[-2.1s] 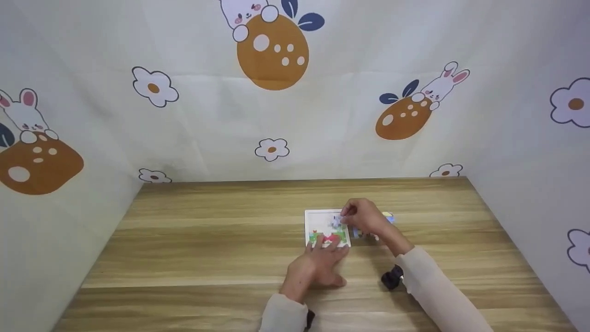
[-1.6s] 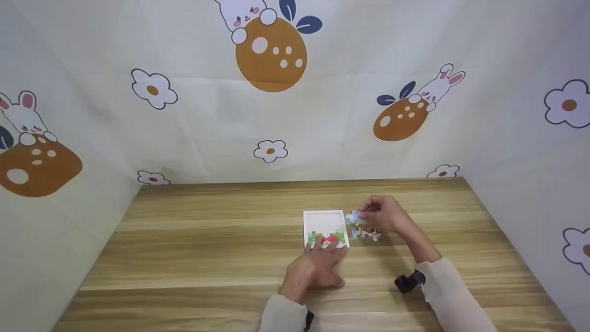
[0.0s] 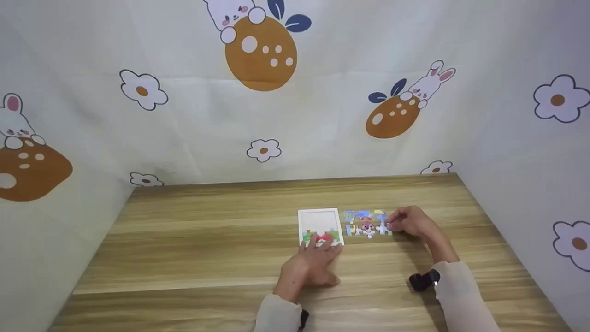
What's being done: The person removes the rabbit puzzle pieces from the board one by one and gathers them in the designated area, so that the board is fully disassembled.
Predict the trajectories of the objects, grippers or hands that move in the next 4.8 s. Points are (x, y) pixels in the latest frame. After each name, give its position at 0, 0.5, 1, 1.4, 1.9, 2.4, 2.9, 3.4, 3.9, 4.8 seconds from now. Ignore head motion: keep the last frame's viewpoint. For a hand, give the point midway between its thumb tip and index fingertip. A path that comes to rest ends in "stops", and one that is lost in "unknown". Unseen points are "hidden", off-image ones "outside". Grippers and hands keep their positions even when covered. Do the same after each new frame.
green and red corner puzzle piece: (308, 236) (308, 236) (308, 236) (308, 236) (308, 236) (308, 236) (308, 236) (309, 236) (309, 230) (350, 235)
right hand: (384, 229) (383, 231) (382, 226) (366, 223) (340, 222) (318, 226) (308, 231) (308, 232) (309, 225) (347, 230)

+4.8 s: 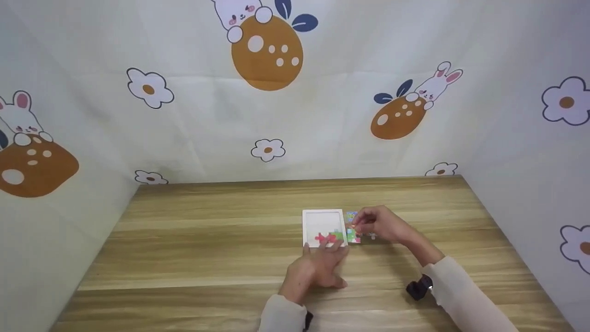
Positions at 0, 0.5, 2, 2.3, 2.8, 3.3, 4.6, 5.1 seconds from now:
green and red corner puzzle piece: (354, 236) (360, 247) stops
red puzzle piece: (325, 238) (325, 238) (325, 238) (325, 238) (325, 238) (327, 239) (363, 236) (371, 246)
right hand: (350, 231) (357, 242) (339, 229) (330, 229) (325, 236) (326, 236) (364, 233) (375, 242)

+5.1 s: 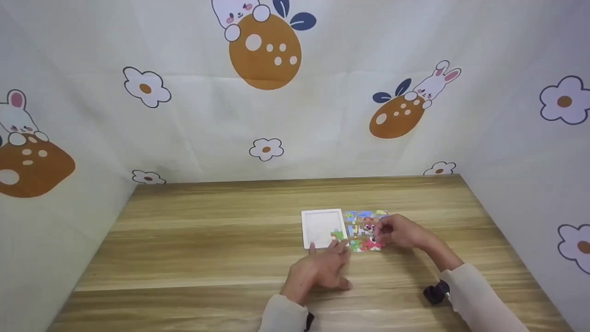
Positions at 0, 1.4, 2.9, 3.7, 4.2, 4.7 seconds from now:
green corner puzzle piece: (337, 235) (337, 235) (336, 235) (365, 230) (389, 242) (392, 246)
left hand: (348, 271) (341, 262) (309, 262) stops
right hand: (373, 241) (358, 241) (333, 237) (362, 226) (386, 236) (387, 242)

